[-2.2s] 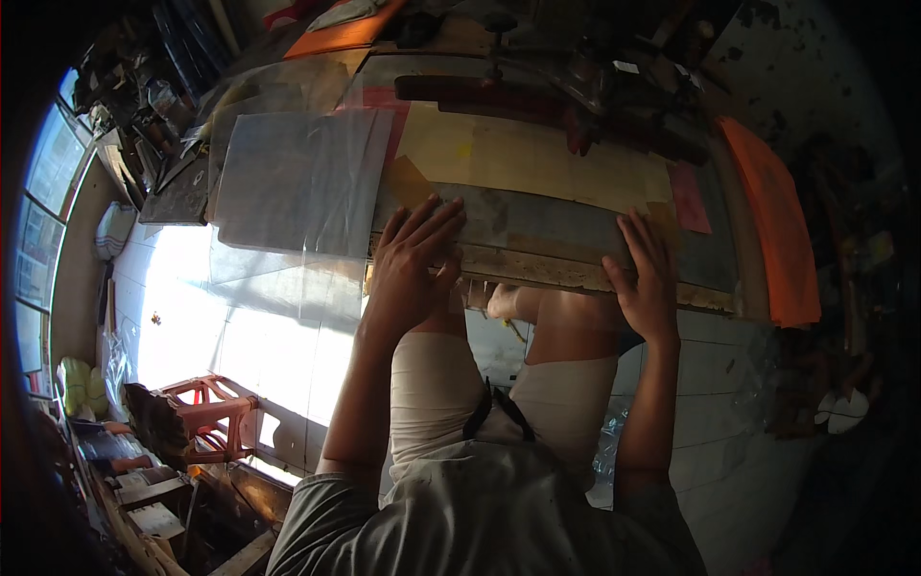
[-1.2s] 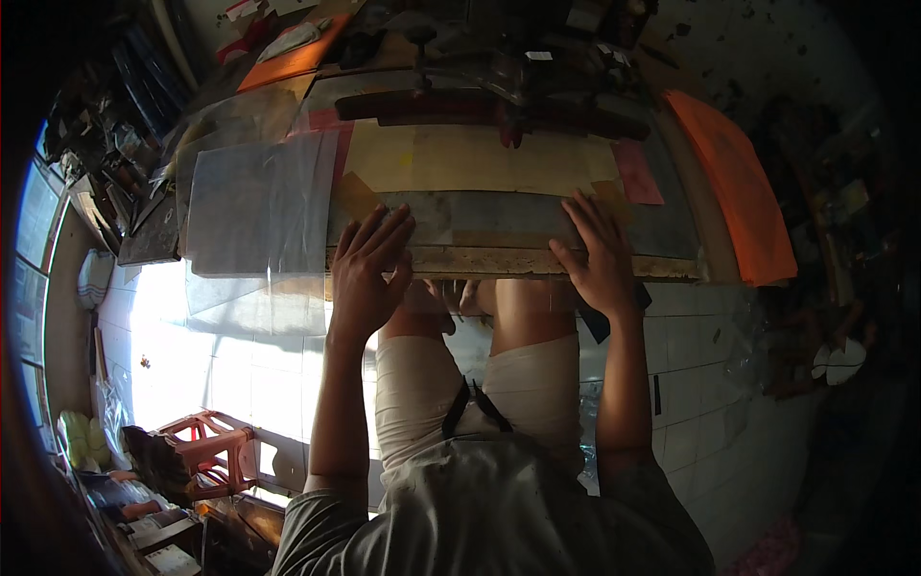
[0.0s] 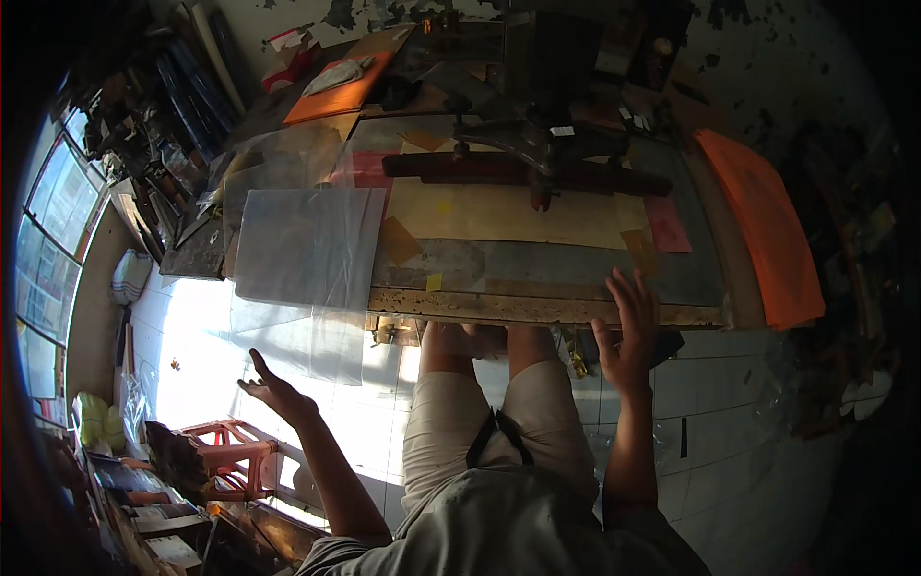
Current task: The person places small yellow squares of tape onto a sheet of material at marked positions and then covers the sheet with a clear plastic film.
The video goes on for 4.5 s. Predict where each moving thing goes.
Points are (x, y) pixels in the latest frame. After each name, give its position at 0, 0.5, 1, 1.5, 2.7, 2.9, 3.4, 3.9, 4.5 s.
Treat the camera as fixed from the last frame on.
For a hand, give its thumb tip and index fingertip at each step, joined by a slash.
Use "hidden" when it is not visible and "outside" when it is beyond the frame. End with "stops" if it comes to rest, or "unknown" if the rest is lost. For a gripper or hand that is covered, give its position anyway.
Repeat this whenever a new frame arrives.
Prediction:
stack of translucent plastic sheets: (307, 251) (295, 241) (285, 241) (271, 235) (266, 192) (264, 195) (254, 199) (262, 198) (262, 198)
left hand: (253, 351)/(251, 368) (250, 340)/(228, 317) (261, 311)/(235, 318) (252, 291)/(239, 284) (226, 222)/(197, 228) (228, 229)/(196, 249) (236, 237)/(188, 254) (395, 320)/(364, 292) (399, 310)/(357, 296)
right hand: (594, 320)/(615, 280) (620, 349)/(640, 305) (617, 348)/(636, 304) (614, 346)/(637, 305) (611, 339)/(639, 305) (611, 339)/(639, 305) (611, 340)/(640, 304) (640, 345)/(672, 313) (632, 328)/(673, 319)

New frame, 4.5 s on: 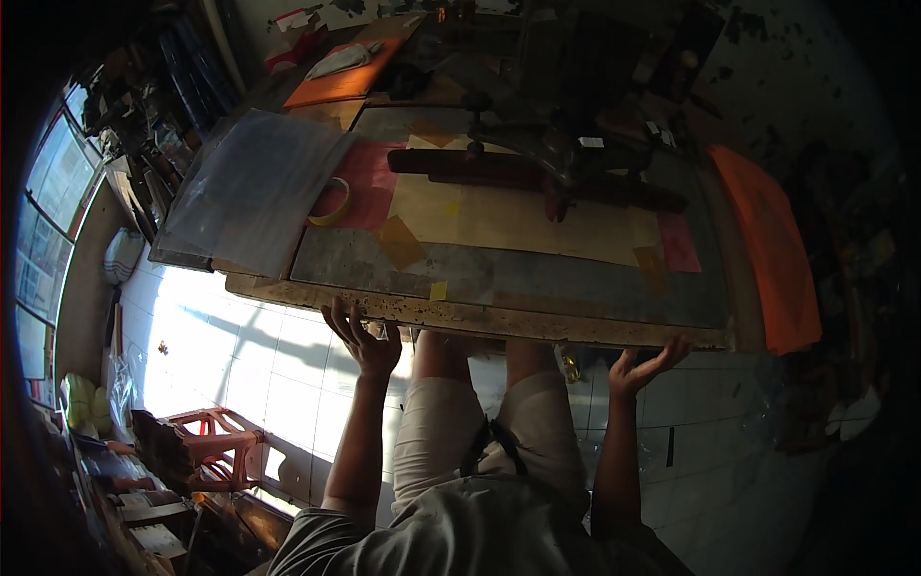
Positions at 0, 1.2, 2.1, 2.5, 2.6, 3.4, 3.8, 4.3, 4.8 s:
clear plastic film sheet: (515, 312) (515, 312) (515, 312) (515, 312) (515, 312) (532, 274) stops
right hand: (631, 346)/(673, 340) (625, 341)/(670, 339) (622, 344)/(669, 341) (626, 348)/(670, 338) (628, 350)/(669, 337) (620, 240)/(631, 218) (609, 227)/(627, 201) (608, 225)/(621, 200) (609, 226)/(615, 199)

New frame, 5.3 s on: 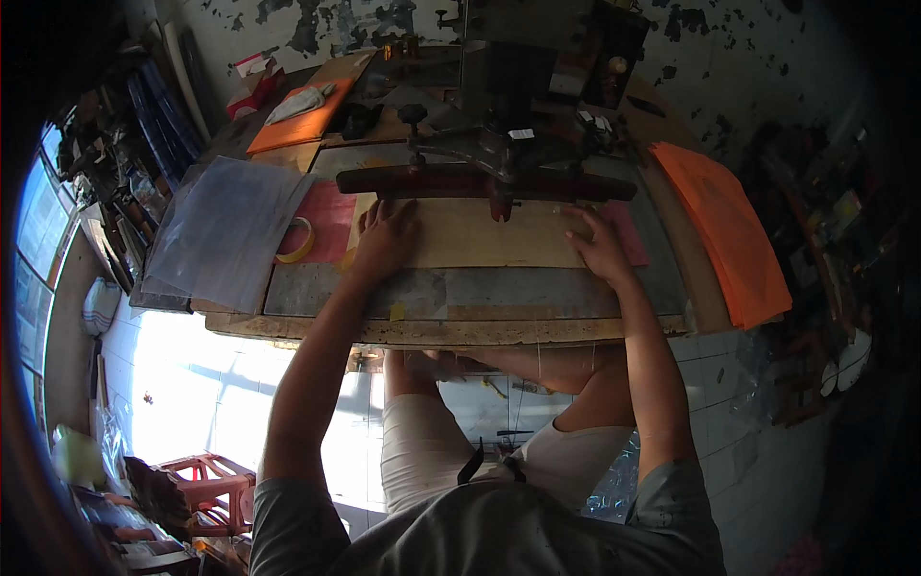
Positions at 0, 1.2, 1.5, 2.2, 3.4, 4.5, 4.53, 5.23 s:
left hand: (418, 225)/(412, 199) (424, 238)/(418, 209) (461, 257)/(458, 218) (500, 259)/(492, 217) (472, 252)/(455, 216) (481, 263)/(459, 227) (481, 264)/(459, 227) (453, 238)/(447, 214)
right hand: (568, 234)/(568, 209) (562, 240)/(560, 220) (552, 248)/(551, 221) (518, 261)/(524, 220) (550, 253)/(562, 219) stops

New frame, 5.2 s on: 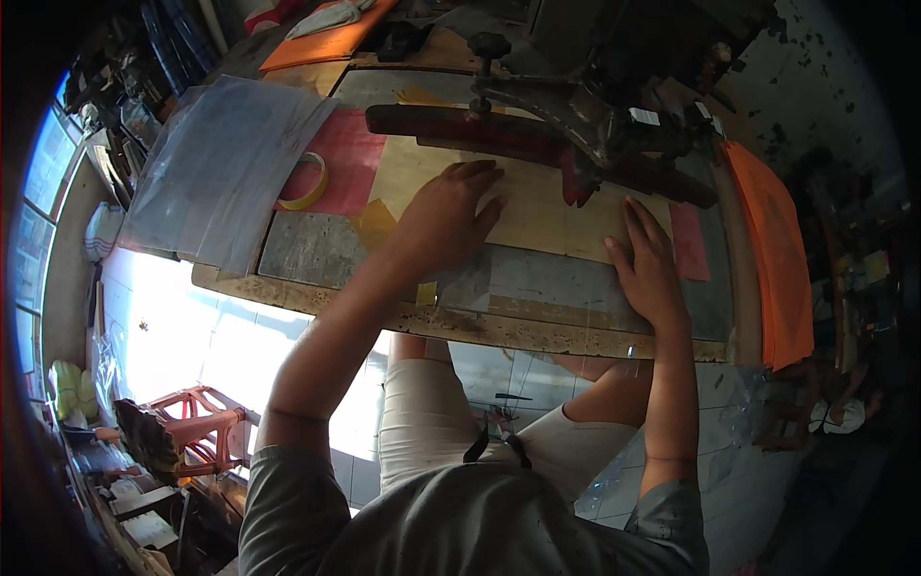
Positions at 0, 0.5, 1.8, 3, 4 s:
left hand: (503, 207)/(497, 173) (511, 226)/(507, 184) (505, 225)/(502, 183) stops

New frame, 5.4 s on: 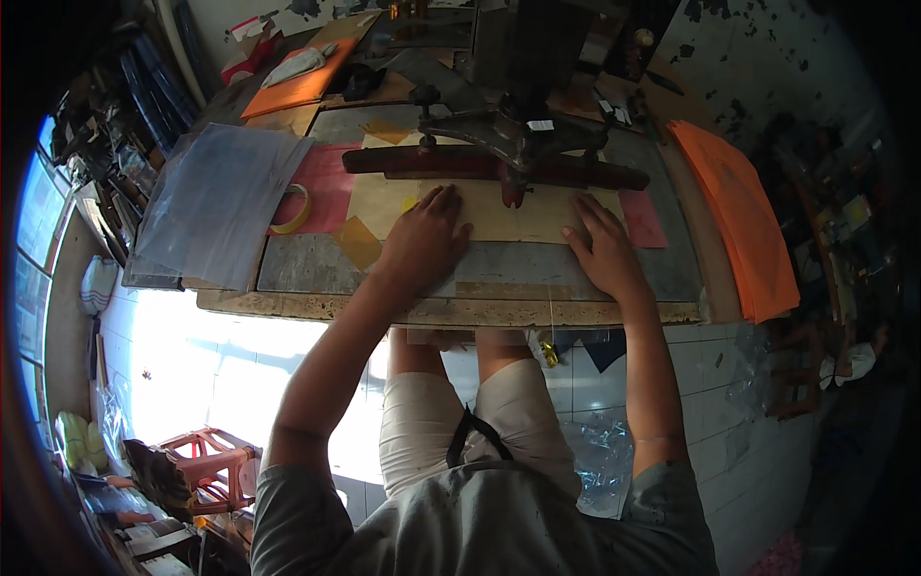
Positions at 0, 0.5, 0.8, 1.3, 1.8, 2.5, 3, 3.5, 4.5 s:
clear plastic film sheet: (504, 262) (500, 308) stops
left hand: (466, 227)/(456, 195) (389, 335)/(381, 305) (401, 320)/(375, 305) stops
right hand: (570, 230)/(583, 203) (623, 329)/(636, 301) (619, 329)/(631, 301) (620, 331)/(635, 303) (621, 332)/(637, 303) (621, 333)/(637, 304) (621, 333)/(637, 303) (621, 333)/(637, 304) (549, 345)/(567, 309)

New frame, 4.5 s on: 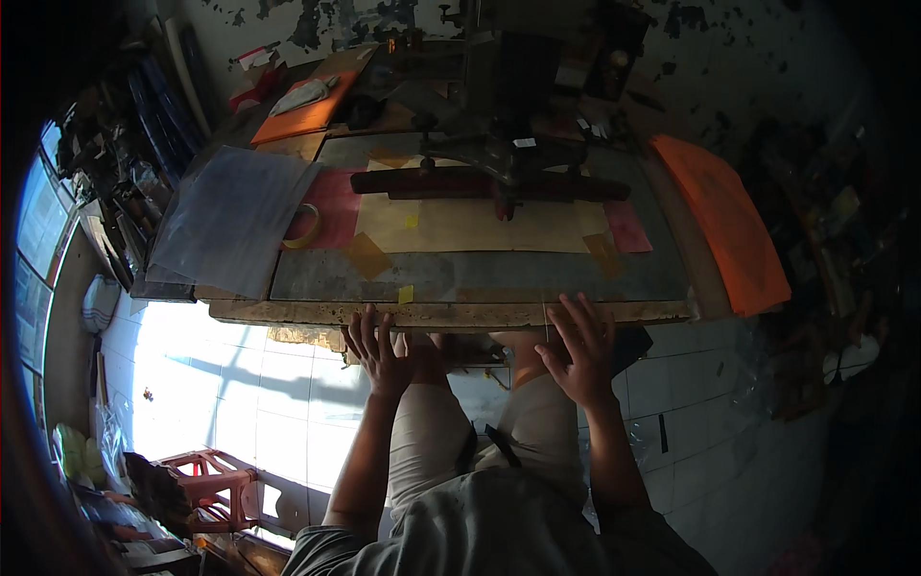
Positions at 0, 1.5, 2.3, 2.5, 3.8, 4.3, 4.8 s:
clear plastic film sheet: (497, 317) (492, 325) (523, 325) (527, 323) (572, 286) (611, 256) (634, 196)
left hand: (404, 334)/(384, 314) (377, 331)/(373, 306) (509, 338)/(502, 288) (503, 333)/(499, 289) (468, 239)/(462, 237) (541, 208)/(529, 166) (493, 99)/(494, 108)
right hand: (545, 347)/(560, 311) (566, 404)/(557, 388) (548, 339)/(565, 294) (573, 334)/(588, 300) (680, 247)/(675, 235) (719, 217)/(707, 200) (764, 188)/(757, 174)

